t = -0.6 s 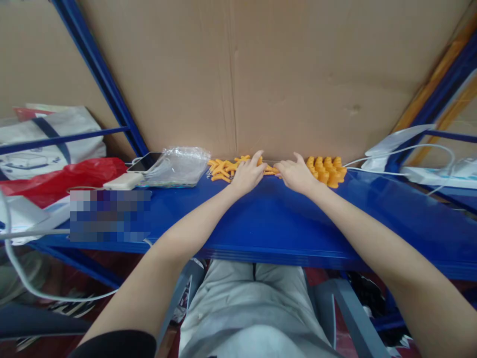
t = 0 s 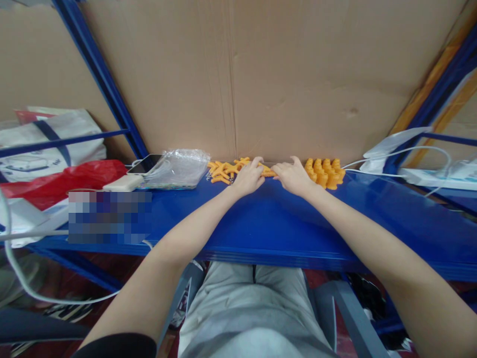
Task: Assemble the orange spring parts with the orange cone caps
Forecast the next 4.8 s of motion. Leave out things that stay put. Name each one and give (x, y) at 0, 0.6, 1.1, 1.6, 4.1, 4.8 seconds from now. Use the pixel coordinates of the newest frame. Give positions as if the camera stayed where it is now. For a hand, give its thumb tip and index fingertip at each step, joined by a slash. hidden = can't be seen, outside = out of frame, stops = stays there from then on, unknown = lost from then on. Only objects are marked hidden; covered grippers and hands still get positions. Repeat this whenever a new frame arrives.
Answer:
orange cone cap: (274, 173) (277, 174) (275, 174) (307, 152) hidden (284, 174)
orange T-handle spring part: (262, 170) (257, 180) (257, 183) (249, 160) (246, 169) (253, 172)
left hand: (262, 176)/(263, 176) (265, 179)/(268, 181) (265, 181)/(267, 183) (250, 165)/(251, 168) (244, 175)/(249, 173) (251, 175)/(252, 171)
right hand: (275, 175)/(271, 173) (277, 168)/(270, 169) (275, 173)/(270, 172) (302, 154)/(303, 151) unknown

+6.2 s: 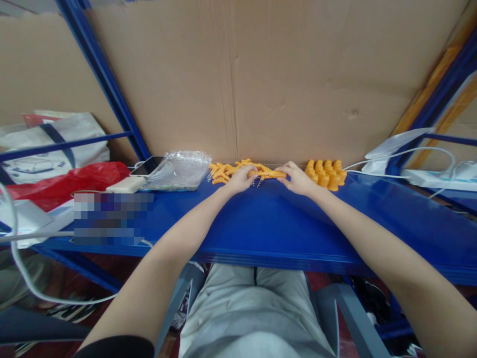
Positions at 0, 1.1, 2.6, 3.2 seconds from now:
right hand: (278, 178)/(271, 171) (277, 169)/(280, 170) (274, 174)/(278, 176) (276, 162)/(280, 180)

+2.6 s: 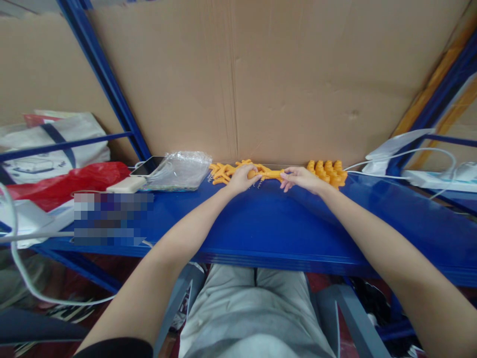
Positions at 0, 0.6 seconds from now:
right hand: (275, 174)/(278, 177) (277, 163)/(280, 181)

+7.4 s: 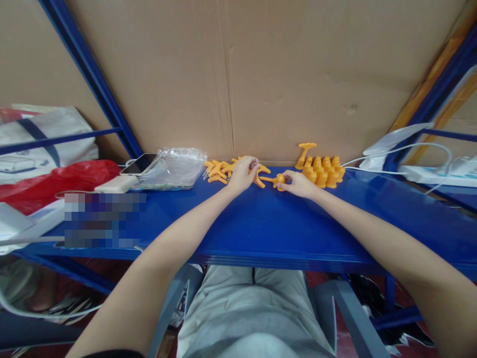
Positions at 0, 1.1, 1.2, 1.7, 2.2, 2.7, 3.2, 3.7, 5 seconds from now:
orange cone cap: (282, 180) (284, 177) (284, 176) (279, 175) (278, 173) stops
left hand: (257, 163)/(257, 165) (250, 173)/(253, 173) (250, 173)/(253, 174) (258, 176)/(260, 179) (257, 174)/(259, 177) (257, 175)/(257, 178) (258, 175)/(255, 178) stops
right hand: (275, 185)/(280, 183) (282, 181)/(282, 178) (282, 180)/(280, 177) (276, 179)/(269, 172) (277, 170)/(279, 172) (276, 174)/(280, 172) (274, 173)/(278, 174) (275, 167)/(279, 174) (276, 168)/(281, 176)

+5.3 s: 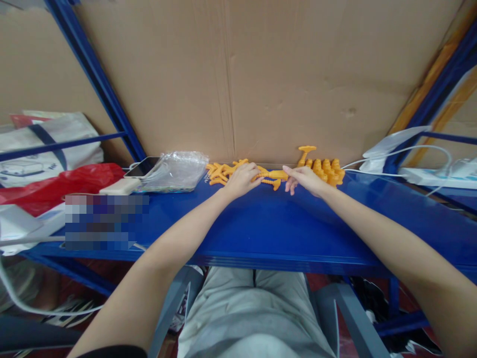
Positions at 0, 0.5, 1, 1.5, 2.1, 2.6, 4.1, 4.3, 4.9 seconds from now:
orange cone cap: (277, 174) (276, 173) (276, 174) (271, 175) (282, 164) (290, 164) stops
orange T-handle spring part: (260, 173) (259, 172) (259, 173) (262, 172) (284, 144) (292, 147) (297, 148) stops
left hand: (262, 177)/(260, 178) (261, 175)/(258, 177) (261, 176)/(258, 178) (260, 179)/(261, 178) (255, 175)/(261, 173) (255, 177)/(260, 177) (257, 179)/(263, 180) (257, 179)/(264, 180) (264, 188)/(267, 182)
right hand: (277, 164)/(283, 183) (278, 167)/(276, 172) (277, 169)/(276, 174) (264, 180)/(263, 180) (280, 156)/(281, 160) (288, 157)/(289, 162) (294, 156)/(298, 154) (291, 158)/(298, 154) (297, 160)/(302, 153)

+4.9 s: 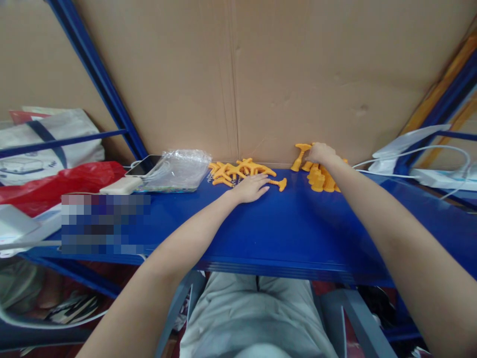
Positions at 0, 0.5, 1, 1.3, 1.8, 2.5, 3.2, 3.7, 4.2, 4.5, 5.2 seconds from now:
orange T-handle spring part: (281, 184) (277, 190) (270, 195) (263, 197) (261, 197) (257, 177) (254, 174) (261, 176) (261, 176) (263, 175) (260, 174)
orange cone cap: hidden (307, 178) (301, 177) (298, 176) (293, 175) (283, 178) (283, 172) (280, 175) (280, 176) (274, 177) (273, 173)
left hand: (268, 188)/(272, 182) (269, 189)/(271, 182) (266, 183)/(262, 190) (268, 185)/(259, 191) (262, 191)/(258, 183) (252, 182)/(260, 181) (249, 177)/(255, 175) (251, 177)/(260, 174) (252, 178)/(260, 177) (260, 177)/(263, 179) (255, 176)/(258, 176)
right hand: (303, 159)/(308, 152) (306, 171)/(303, 171) (295, 178)/(292, 171) (293, 177)/(290, 166) (288, 179)/(291, 167) (286, 180)/(278, 171) (282, 176)/(276, 168) (281, 178)/(273, 168) (282, 179)/(274, 170) (278, 180)/(269, 168) (272, 178)/(273, 169)

